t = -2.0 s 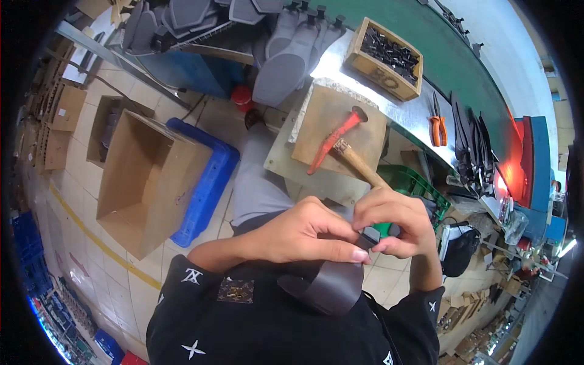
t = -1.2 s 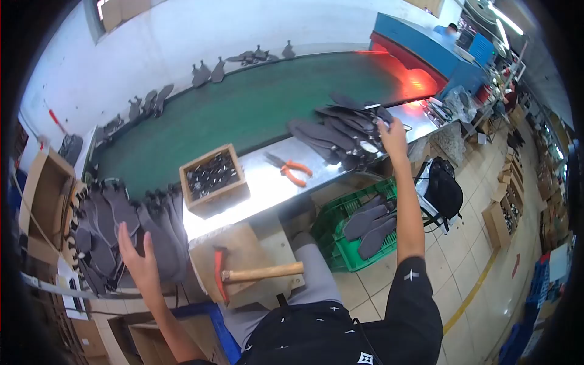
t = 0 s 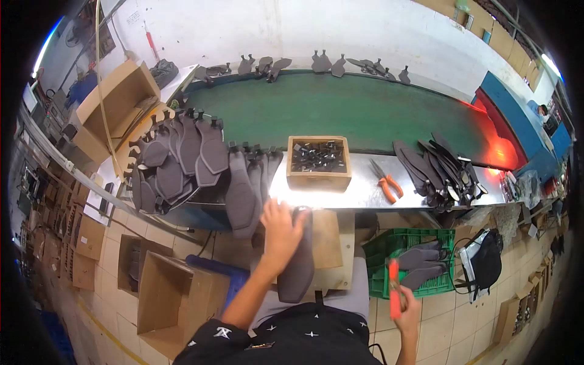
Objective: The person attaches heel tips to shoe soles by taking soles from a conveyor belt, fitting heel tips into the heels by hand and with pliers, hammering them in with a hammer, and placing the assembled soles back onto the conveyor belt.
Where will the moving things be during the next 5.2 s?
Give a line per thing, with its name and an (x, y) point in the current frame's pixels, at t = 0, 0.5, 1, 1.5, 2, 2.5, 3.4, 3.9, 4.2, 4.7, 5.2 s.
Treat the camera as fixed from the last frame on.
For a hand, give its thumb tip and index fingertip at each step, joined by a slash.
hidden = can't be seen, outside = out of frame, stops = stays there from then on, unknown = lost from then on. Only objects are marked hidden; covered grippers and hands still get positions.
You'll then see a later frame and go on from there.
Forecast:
red-headed hammer with wooden handle: (396, 290) (393, 257) (397, 233) (381, 215) (325, 208) (342, 206) (346, 231) (337, 251) stops
dark gray heeled shoe sole: (297, 258) (309, 245) (309, 245) (300, 260) (304, 268) (305, 268) (312, 273) (320, 325) (326, 338) (312, 272) (259, 186)
small black heel tip: hidden hidden (345, 240) (332, 236) (298, 222) (299, 223) (306, 258) (311, 282) (323, 295) hidden hidden
left hand: (304, 212)/(284, 190) (328, 157)/(321, 155) (326, 255)/(327, 248) (302, 220)/(299, 211) (300, 231)/(296, 218) (299, 231)/(297, 218) (301, 236)/(299, 217) (308, 300)/(313, 301) (320, 306)/(334, 318) (326, 269)/(326, 252) (267, 171)/(248, 153)
right hand: (393, 302)/(397, 291) (382, 262)/(381, 252) (349, 246)/(349, 236) (337, 239)/(336, 233) (309, 226)/(306, 216) (319, 234)/(321, 223) (326, 249)/(325, 237) (309, 271)/(306, 250) (334, 291)/(309, 300) (444, 200)/(445, 196) (482, 152)/(483, 146)

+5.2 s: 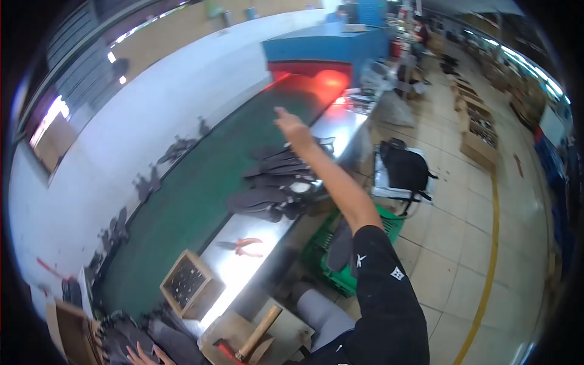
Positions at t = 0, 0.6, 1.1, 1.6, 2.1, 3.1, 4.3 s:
red-headed hammer with wooden handle: (251, 342) (248, 350) (363, 292) (329, 286) (246, 309) (238, 334) (225, 319)
dark gray heeled shoe sole: hidden outside outside outside outside outside (259, 355)
small black heel tip: hidden hidden hidden hidden (195, 354) outside (213, 343)
left hand: (153, 343)/(136, 343) outside (206, 333)/(184, 326) (186, 272)/(184, 270) (204, 361)/(192, 358) outside/(205, 356) (224, 346)/(217, 341)
right hand: (283, 128)/(279, 123) (253, 360)/(222, 340) (348, 307)/(350, 308) (324, 302)/(327, 300) (225, 350)/(218, 340) outside (219, 342)/(213, 337)

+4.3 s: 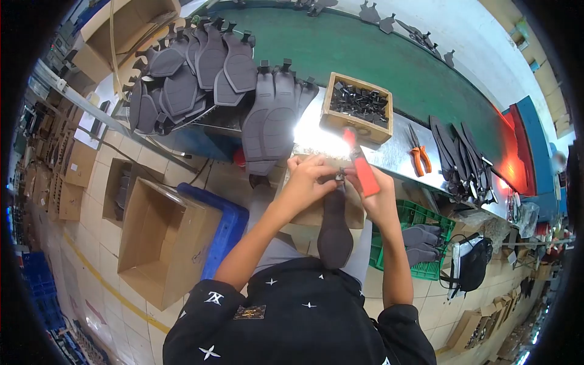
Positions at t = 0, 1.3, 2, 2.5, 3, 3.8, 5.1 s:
red-headed hammer with wooden handle: (362, 170) (341, 178) (427, 205) (378, 200) (344, 206) stops
dark gray heeled shoe sole: (335, 224) (334, 229) (334, 223) (335, 226) (326, 302) (343, 326) (312, 187)
small black heel tip: (341, 172) hidden (341, 178) (342, 211) (342, 258) hidden hidden
left hand: (337, 185)/(338, 173) (339, 184)/(336, 172) (337, 191)/(334, 153) (337, 187)/(339, 173) (340, 274)/(341, 285) (364, 301)/(362, 311) (331, 151)/(328, 120)
right hand: (352, 180)/(352, 171) (351, 188)/(348, 176) (392, 231)/(399, 208) (373, 222)/(377, 199) (337, 240)/(337, 213) (393, 282)/(352, 287) (451, 216)/(440, 210)

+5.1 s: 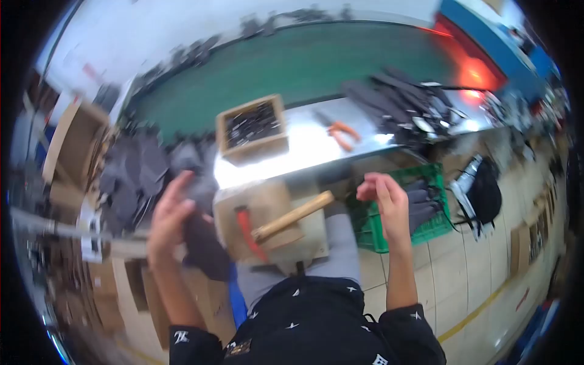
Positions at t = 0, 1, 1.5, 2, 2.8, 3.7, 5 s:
red-headed hammer with wooden handle: (276, 225) (276, 225) (378, 251) (386, 250) (360, 206) (259, 181) (264, 182)
dark gray heeled shoe sole: (203, 235) (198, 200) (197, 189) stops
dark gray heeled shoe sole: hidden (230, 228) (258, 241) (264, 249) stops
small black heel tip: hidden hidden hidden hidden (262, 214) (240, 201) (237, 207)
left hand: (193, 205)/(195, 176) (212, 180)/(202, 161) (250, 212)/(224, 182) (284, 109)/(282, 100) (263, 231)/(257, 203) (242, 212)/(235, 202) (238, 214)/(237, 201)
right hand: (380, 180)/(366, 180) (281, 225)/(272, 158) (378, 268)/(382, 266) (372, 258)/(368, 263) (307, 234)/(304, 214) (246, 206)/(245, 194) (255, 220)/(255, 207)

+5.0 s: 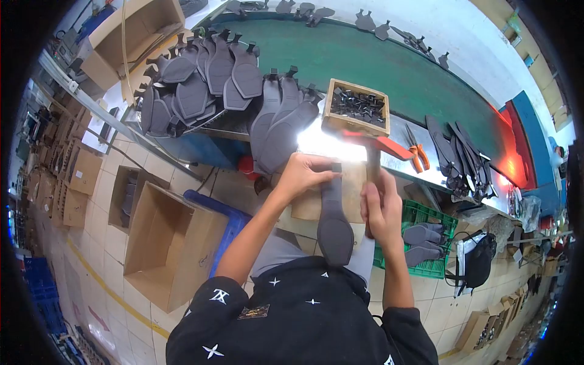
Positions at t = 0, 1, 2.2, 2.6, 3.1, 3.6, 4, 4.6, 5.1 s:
red-headed hammer with wooden handle: (374, 160) (389, 184) (341, 207) stops
dark gray heeled shoe sole: (334, 219) (334, 222) (318, 175) (270, 115) hidden hidden hidden (278, 124) (278, 124)
dark gray heeled shoe sole: hidden hidden hidden hidden hidden hidden hidden (413, 208) (357, 177)
left hand: (336, 174)/(338, 163) (332, 188)/(334, 175) (348, 167)/(341, 150) (267, 110)/(260, 88) (324, 114)/(312, 90) (319, 125)/(318, 101) (363, 151)/(356, 121) (382, 168)/(384, 129) (356, 210)/(348, 185)
right hand: (367, 187)/(366, 176) (379, 212)/(384, 195) (455, 189)/(454, 185) (468, 174)/(474, 176) (489, 161)/(491, 160) (488, 148)/(490, 141) (494, 135)/(495, 128) (431, 215)/(433, 198) (411, 193)/(403, 149)

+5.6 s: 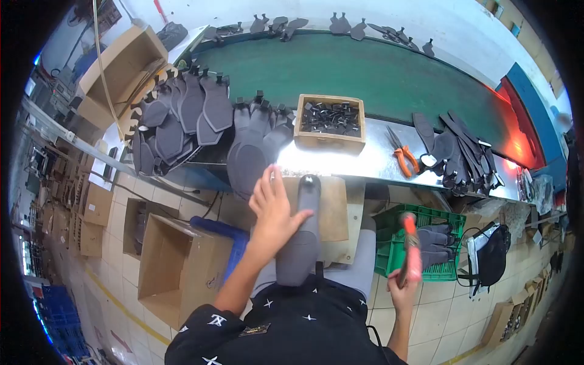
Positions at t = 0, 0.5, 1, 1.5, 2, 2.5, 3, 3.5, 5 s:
red-headed hammer with wooden handle: (411, 255) (418, 241) (426, 205) (337, 160) (289, 188) (311, 205) (367, 216) (298, 219) (327, 230)
dark gray heeled shoe sole: (300, 234) (302, 227) (302, 227) (299, 231) (303, 243) (303, 243) (306, 238) (304, 313) (267, 148)
small black heel tip: hidden hidden (361, 215) hidden hidden hidden (304, 188) (303, 261) hidden
left hand: (308, 209)/(277, 167) (344, 116)/(340, 112) (350, 227)/(349, 224) (308, 186)/(304, 169) (303, 194)/(295, 180) (302, 197)/(301, 185) (304, 207)/(299, 176) (296, 279)/(302, 279) (301, 155)/(301, 128)
right hand: (390, 275)/(394, 269) (398, 242)/(395, 238) (370, 220)/(371, 208) (324, 188)/(326, 176) (314, 197)/(306, 183) (324, 234)/(327, 209) (338, 243)/(341, 219) (320, 234)/(312, 212) (459, 138)/(461, 123)

